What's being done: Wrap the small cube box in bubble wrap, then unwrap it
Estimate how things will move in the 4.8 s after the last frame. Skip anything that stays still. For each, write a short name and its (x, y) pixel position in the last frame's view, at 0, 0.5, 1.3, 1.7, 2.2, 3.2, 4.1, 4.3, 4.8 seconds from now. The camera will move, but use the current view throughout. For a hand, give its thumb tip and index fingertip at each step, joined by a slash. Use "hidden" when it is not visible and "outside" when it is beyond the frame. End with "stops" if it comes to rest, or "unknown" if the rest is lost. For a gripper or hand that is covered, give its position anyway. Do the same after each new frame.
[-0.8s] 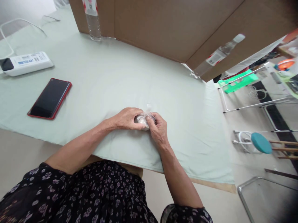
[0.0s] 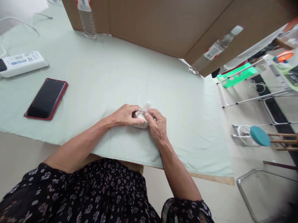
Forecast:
small white cube box with red print: (141, 120) (141, 119) (141, 118) (140, 118) (136, 116) (137, 115) (139, 113) stops
clear bubble wrap sheet: (142, 117) (141, 118) (141, 116) (140, 116) (136, 115) (136, 115) (139, 111) (139, 112) (137, 111)
left hand: (143, 121)/(139, 118) (143, 118)/(142, 117) (138, 116)/(141, 114) (139, 113)/(141, 114) (139, 111)/(138, 114) (136, 109)/(137, 112) (138, 118)/(139, 102) (138, 115)/(137, 99) (132, 109)/(132, 106)
right hand: (146, 113)/(144, 114) (146, 114)/(144, 114) (145, 109)/(142, 109) (144, 111)/(142, 111) (141, 116)/(138, 115) (139, 117)/(137, 111) (145, 113)/(147, 105) (148, 110)/(147, 105) (137, 102)/(137, 99)

